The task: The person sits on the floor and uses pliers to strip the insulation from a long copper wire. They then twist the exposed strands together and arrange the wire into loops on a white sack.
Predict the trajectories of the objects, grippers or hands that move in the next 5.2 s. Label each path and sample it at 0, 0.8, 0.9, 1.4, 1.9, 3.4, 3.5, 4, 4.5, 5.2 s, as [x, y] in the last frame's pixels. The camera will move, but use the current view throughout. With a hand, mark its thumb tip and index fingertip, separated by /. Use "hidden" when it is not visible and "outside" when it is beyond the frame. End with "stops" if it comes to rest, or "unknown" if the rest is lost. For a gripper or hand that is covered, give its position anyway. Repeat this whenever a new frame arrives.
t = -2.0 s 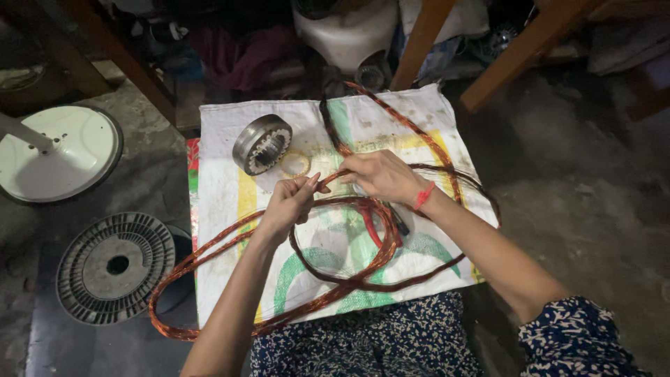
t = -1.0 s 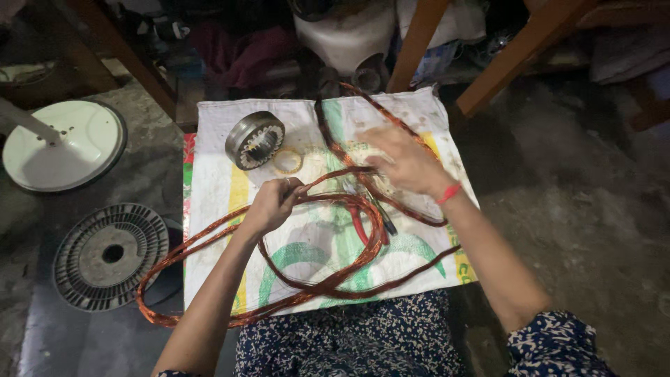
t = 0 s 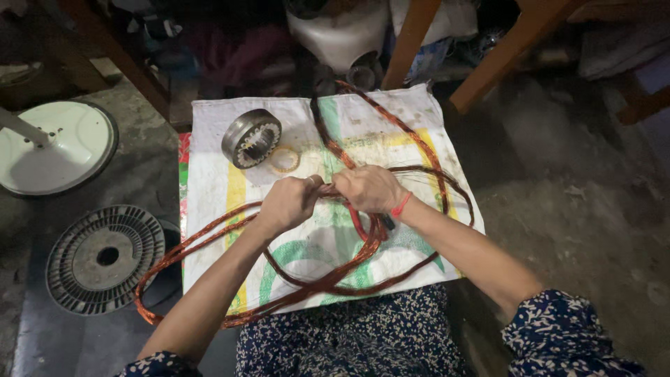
copper wire coil: [328, 188] [338, 183] [342, 182] [339, 181] [344, 180] [345, 183] [348, 186] [352, 176] [358, 182] [366, 178]
left hand: [320, 187]/[315, 188] [320, 182]/[313, 195] [329, 179]/[323, 196] [331, 181]/[327, 194] [324, 180]/[320, 197] [311, 194]/[314, 191] [310, 198]/[313, 194] [340, 185]/[338, 182] [345, 190]/[352, 193] [321, 187]/[329, 182]
right hand: [342, 186]/[342, 182] [361, 187]/[355, 179] [361, 187]/[355, 180] [358, 184]/[347, 174] [379, 190]/[370, 167] [384, 185]/[378, 176] [383, 187]/[382, 180] [367, 177]/[373, 174] [369, 181]/[368, 188] [399, 168]/[396, 186]

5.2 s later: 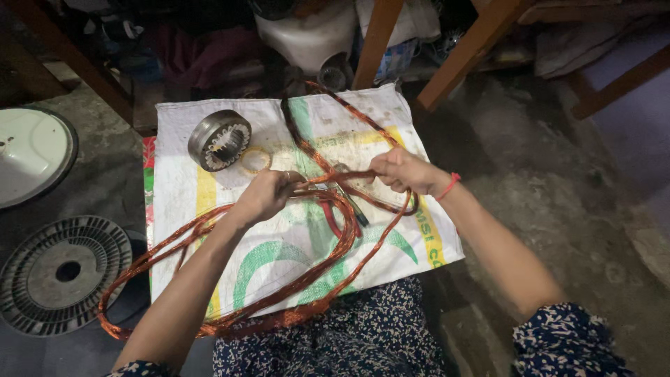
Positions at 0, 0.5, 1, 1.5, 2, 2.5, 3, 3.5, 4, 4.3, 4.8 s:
copper wire coil: [340, 177] [339, 175] [345, 181] [338, 178] [351, 156] [357, 117] [325, 144] [312, 158] [291, 176] [290, 174] [311, 155]
left hand: [295, 188]/[303, 183] [320, 189]/[320, 194] [329, 181]/[339, 181] [317, 183]/[322, 187] [311, 158]/[313, 174] [221, 87]/[234, 98] [174, 182]/[212, 184] [224, 207]/[229, 210] [231, 204]/[236, 210] [250, 201]/[252, 212] [173, 228]/[206, 238]
right hand: [372, 166]/[371, 184] [359, 160]/[359, 180] [351, 175]/[357, 192] [355, 170]/[359, 194] [380, 134]/[367, 142] [415, 211]/[379, 205] [391, 195]/[383, 195] [380, 152]/[384, 132] [316, 173]/[303, 163] [316, 165]/[320, 161] [411, 192]/[432, 176]

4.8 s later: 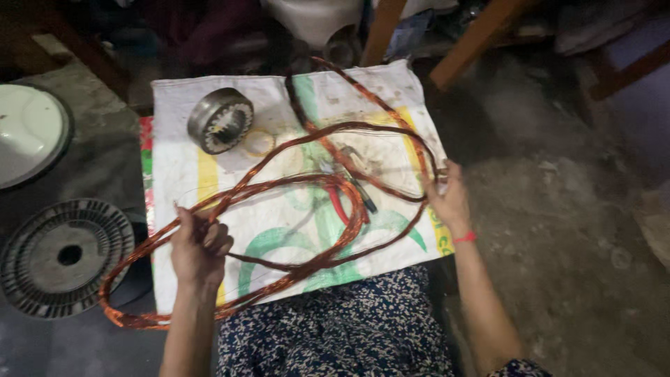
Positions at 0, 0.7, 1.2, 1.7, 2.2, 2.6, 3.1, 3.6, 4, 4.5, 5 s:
copper wire coil: [319, 133] [304, 135] [256, 177] [259, 173] [260, 172] [257, 180] hidden hidden hidden hidden hidden
copper wire coil: [387, 109] [387, 109] [387, 109] [387, 109] [387, 109] [387, 109] [412, 99] [438, 95] [453, 125] [432, 92] [361, 149]
left hand: [174, 208]/[210, 219] [156, 232]/[185, 226] [120, 289]/[116, 280] [128, 289]/[90, 276] [124, 276]/[110, 262] [133, 258]/[129, 246] [134, 250]/[96, 251] [306, 174]/[312, 170] [304, 87]/[307, 87] [217, 123]/[242, 129] [228, 208]/[244, 208]
right hand: [423, 174]/[447, 157] [398, 172]/[417, 155] [315, 200]/[330, 161] [313, 202]/[332, 166] [308, 200]/[310, 155] [317, 187]/[320, 175] [375, 181]/[380, 166] [423, 162]/[424, 157] [436, 209]/[433, 200] [442, 206]/[438, 199] [384, 180]/[384, 169]

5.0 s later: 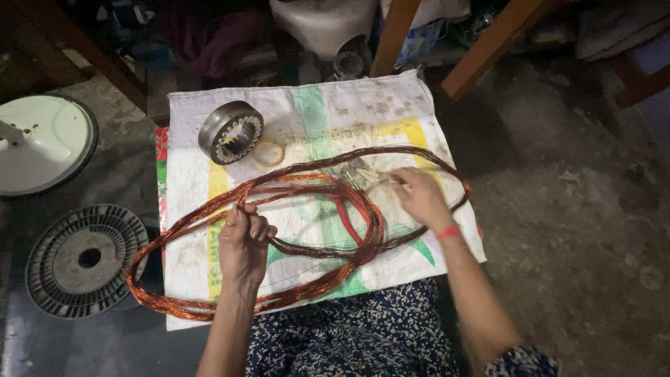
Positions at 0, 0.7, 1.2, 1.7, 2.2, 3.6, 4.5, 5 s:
copper wire coil: [351, 156] [338, 161] [365, 154] [367, 166] [370, 165] [373, 162] [305, 205] [311, 206]
left hand: [236, 211]/[252, 210] [246, 226]/[261, 224] [264, 216]/[279, 217] [283, 216]/[297, 221] [285, 199]/[302, 210] [296, 208]/[307, 216] [292, 220]/[297, 219] [298, 222]/[301, 222]
right hand: [393, 186]/[392, 174] [384, 169]/[382, 164] [299, 141]/[301, 133] [305, 189]/[295, 176] [304, 201]/[289, 189] [327, 199]/[306, 190] [333, 201]/[325, 193] [332, 203]/[332, 200]

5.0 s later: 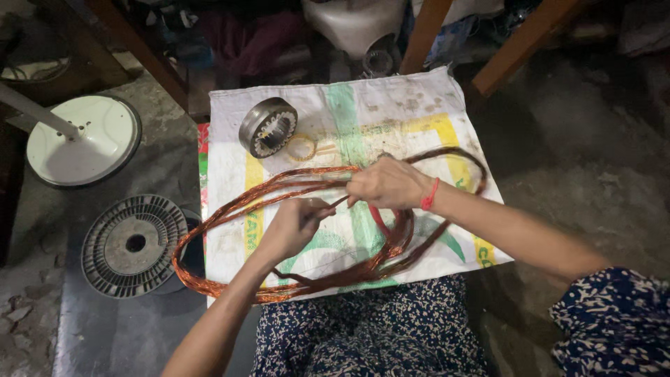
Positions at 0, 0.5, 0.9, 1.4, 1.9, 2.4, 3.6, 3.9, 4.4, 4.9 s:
copper wire coil: [340, 201] [336, 193] [343, 197] [337, 182] [354, 173] [356, 165] [391, 159] [403, 160] [392, 159] [458, 45]
left hand: [326, 217]/[328, 218] [322, 216]/[322, 211] [316, 211]/[331, 204] [305, 211]/[302, 215] [337, 187]/[347, 174] [323, 188]/[326, 181] [370, 175]/[369, 172] [384, 173]/[385, 168] [363, 171]/[367, 172] [345, 58]/[344, 81]
right hand: [359, 199]/[360, 196] [369, 178]/[358, 173] [374, 188]/[359, 185] [379, 167]/[371, 163] [370, 177]/[361, 170] [384, 164]/[375, 160] [409, 155]/[406, 164] [420, 156]/[418, 168] [433, 156]/[412, 157] [462, 119]/[444, 130]

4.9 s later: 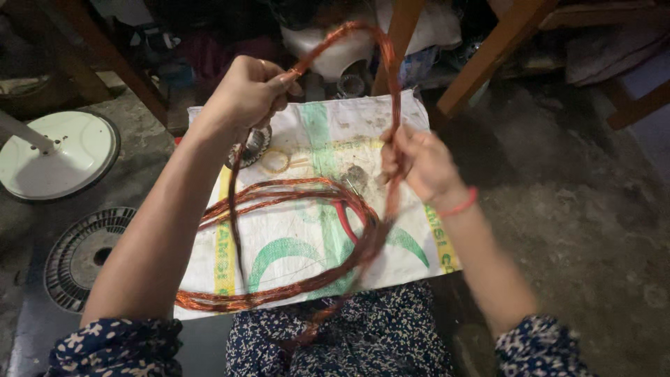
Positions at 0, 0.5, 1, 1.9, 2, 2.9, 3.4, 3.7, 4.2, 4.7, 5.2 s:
copper wire coil: [389, 68] [313, 212] [315, 228] [361, 150] [359, 151] [365, 153] [366, 144] [368, 154] [376, 154] [376, 157] [388, 164]
left hand: [293, 77]/[295, 97] [265, 155]/[284, 156] [245, 163]/[275, 168] [247, 169]/[265, 188] [252, 171]/[268, 190] [255, 181]/[267, 200] [271, 174]/[279, 190] [264, 180]/[271, 197] [266, 183]/[279, 199] [279, 184]/[288, 200] [277, 190]/[287, 205]
right hand: [399, 131]/[385, 141] [335, 96]/[331, 106] [320, 138]/[322, 147] [289, 169]/[259, 146] [281, 171]/[249, 152] [290, 170]/[275, 159] [286, 183]/[285, 176] [293, 176]/[286, 166] [302, 176]/[293, 162] [309, 180]/[302, 175] [316, 181]/[312, 173]

